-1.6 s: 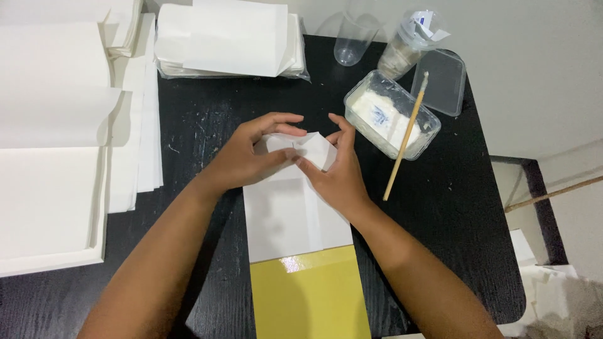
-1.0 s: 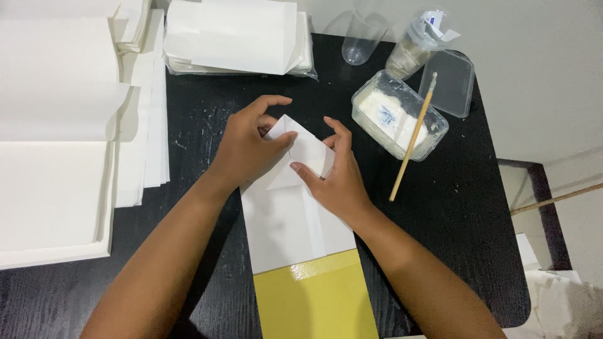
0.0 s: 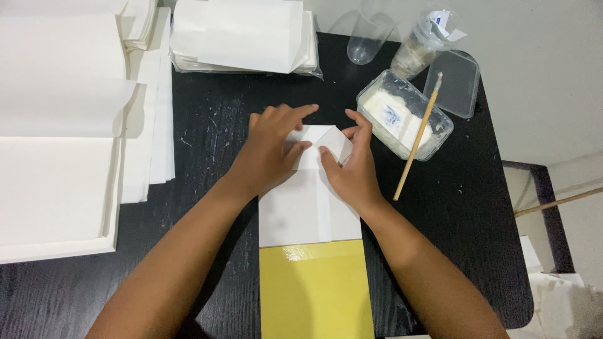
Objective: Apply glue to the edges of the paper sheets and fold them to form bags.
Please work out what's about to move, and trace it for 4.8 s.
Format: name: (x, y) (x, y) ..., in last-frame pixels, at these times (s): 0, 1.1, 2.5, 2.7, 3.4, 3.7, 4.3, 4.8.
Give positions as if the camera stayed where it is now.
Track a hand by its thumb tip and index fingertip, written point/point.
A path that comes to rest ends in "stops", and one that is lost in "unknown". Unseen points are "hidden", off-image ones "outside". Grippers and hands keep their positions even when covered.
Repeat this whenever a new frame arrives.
left hand: (304, 142)/(314, 112) (282, 135)/(289, 109) (311, 159)/(310, 119) (301, 150)/(307, 119) (301, 137)/(303, 120) (306, 152)/(306, 119) (296, 142)/(297, 112) (297, 151)/(294, 108)
right hand: (324, 150)/(349, 112) (317, 146)/(338, 124) (323, 143)/(339, 128) (321, 144)/(337, 128) (333, 138)/(338, 129) (331, 142)/(337, 130) (313, 147)/(318, 128) (324, 155)/(317, 148)

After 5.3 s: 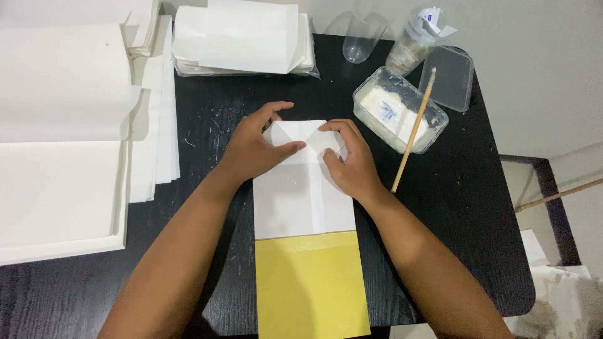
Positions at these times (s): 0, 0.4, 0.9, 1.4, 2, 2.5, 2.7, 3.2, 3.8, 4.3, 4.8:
white paper bag: (301, 180) (302, 179) (302, 178) (299, 179) (302, 183) (322, 163) (360, 108) (313, 108) (304, 113) (371, 88) (445, 52)
yellow cardboard template: (306, 248) (306, 247) (305, 246) (303, 247) (299, 259) (293, 242) (288, 179) (230, 137) (225, 142) (209, 128) (246, 165)
left hand: (298, 148)/(293, 108) (298, 147)/(292, 108) (287, 136)/(290, 109) (293, 140)/(291, 108) (301, 130)/(299, 98) (308, 160)/(314, 80) (269, 181)/(286, 160) (243, 85)/(202, 91) (235, 93)/(199, 97) (201, 83)/(152, 97) (257, 124)/(233, 112)
right hand: (332, 151)/(320, 128) (337, 150)/(323, 121) (325, 153)/(312, 127) (315, 169)/(311, 129) (332, 132)/(344, 123) (356, 109)/(359, 97) (442, 71)/(459, 64) (393, 88)/(405, 101) (377, 97)/(374, 107) (442, 73)/(442, 85) (527, 61)/(547, 44)

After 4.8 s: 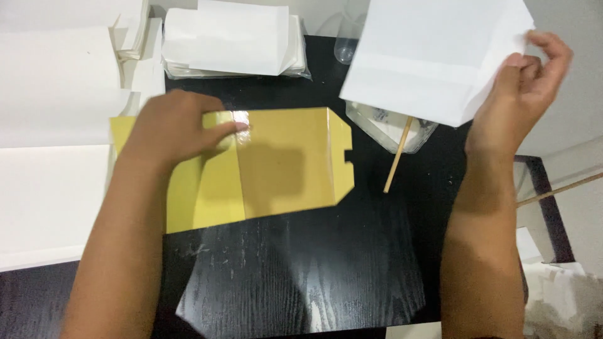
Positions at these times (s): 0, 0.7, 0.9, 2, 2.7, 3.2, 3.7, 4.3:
white paper bag: (433, 52) (268, 95) (213, 27) (244, 33) (246, 28) stops
yellow cardboard template: (237, 168) (262, 178) stops
white paper sheet: (57, 118) (57, 118) (57, 118) (57, 118) (57, 118) (57, 118) outside (9, 114)
left hand: (247, 126)/(224, 114) (257, 101)/(301, 97) (189, 72)/(229, 29) (311, 88)/(294, 46) (171, 126)/(161, 95) (59, 159)/(32, 139) (96, 153)/(66, 137) (11, 163)/(17, 139)
right hand: (513, 60)/(532, 43) (335, 123)/(333, 89) (305, 148)/(304, 118) (293, 161)/(297, 134) (281, 159)/(283, 129) (180, 175)/(172, 156) (115, 151)/(121, 137) (235, 73)/(248, 62)

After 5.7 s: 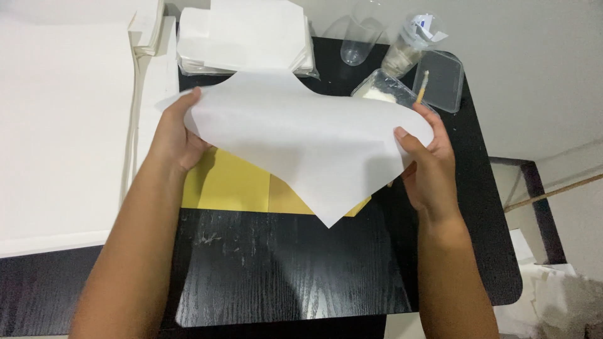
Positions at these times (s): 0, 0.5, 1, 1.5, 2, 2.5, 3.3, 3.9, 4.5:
white paper sheet: (306, 141) (299, 156) (307, 165) (305, 107) (316, 111) (311, 183) (315, 145) (312, 153) (306, 163)
left hand: (199, 91)/(203, 97) (141, 97)/(212, 120) (185, 97)/(257, 134) (211, 114)/(214, 103) (209, 86)/(241, 112) (297, 154)/(315, 162) (259, 125)/(279, 111) (289, 139)/(280, 103) (291, 142)/(280, 101)
right hand: (399, 134)/(415, 110) (431, 124)/(452, 102) (419, 124)/(436, 104) (420, 125)/(435, 102) (416, 123)/(403, 112) (350, 163)/(337, 150) (365, 148)/(360, 135) (351, 157)/(351, 138) (336, 166)/(336, 140)

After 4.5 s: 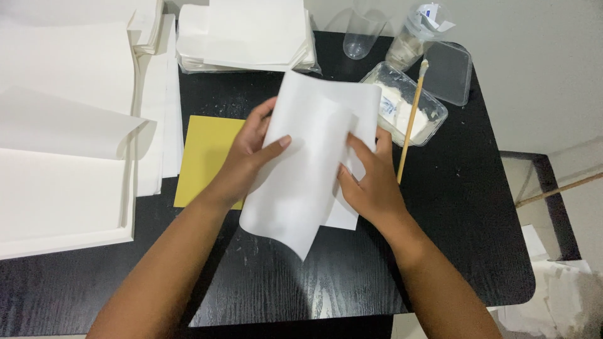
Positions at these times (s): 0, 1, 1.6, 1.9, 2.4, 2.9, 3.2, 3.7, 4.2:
white paper sheet: (309, 160) (298, 176) (289, 191) (281, 182) (285, 150) (293, 165) stops
wooden glue brush: (411, 122) (411, 122) (411, 122) (411, 122) (411, 122) (415, 123) (416, 123) (431, 133) (414, 112)
left hand: (292, 139)/(281, 98) (283, 125)/(270, 104) (293, 160)/(274, 110) (277, 150)/(261, 108) (268, 131)/(249, 81) (274, 140)/(256, 87) (277, 139)/(263, 92) (279, 139)/(265, 93) (279, 141)/(267, 97)
right hand: (339, 163)/(339, 137) (334, 195)/(331, 162) (330, 222)/(324, 208) (328, 192)/(326, 184) (328, 172)/(351, 130) (391, 140)/(437, 105) (383, 149)/(411, 106) (393, 152)/(414, 123) (393, 144)/(395, 115)

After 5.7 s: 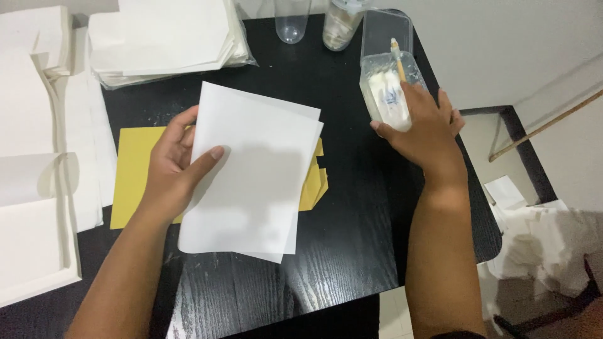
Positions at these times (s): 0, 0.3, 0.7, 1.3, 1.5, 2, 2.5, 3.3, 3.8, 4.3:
yellow cardboard template: (137, 174) (137, 174) (137, 174) (137, 174) (137, 174) (248, 194) (201, 169) (189, 193) (221, 199) (253, 190)
white paper sheet: (249, 173) (253, 159) (289, 123) (446, 56) (446, 58) (463, 75) (394, 81) (289, 150) (260, 166) (304, 149)
wooden glue brush: (407, 89) (406, 114) stops
left hand: (222, 151)/(206, 107) (214, 138)/(195, 94) (228, 123)/(214, 84) (296, 143)/(291, 144) (303, 156)/(322, 127) (285, 118)/(281, 121) outside (64, 92)/(73, 102) (84, 98)/(91, 92) (152, 108)/(149, 99)
right hand: (374, 126)/(401, 83) (337, 116)/(358, 71) (319, 119)/(326, 104) (469, 71)/(490, 58) (473, 72)/(490, 56) (512, 85)/(519, 64) (415, 84)/(405, 77) (316, 129)/(310, 118) (325, 124)/(347, 85) (300, 139)/(304, 112)

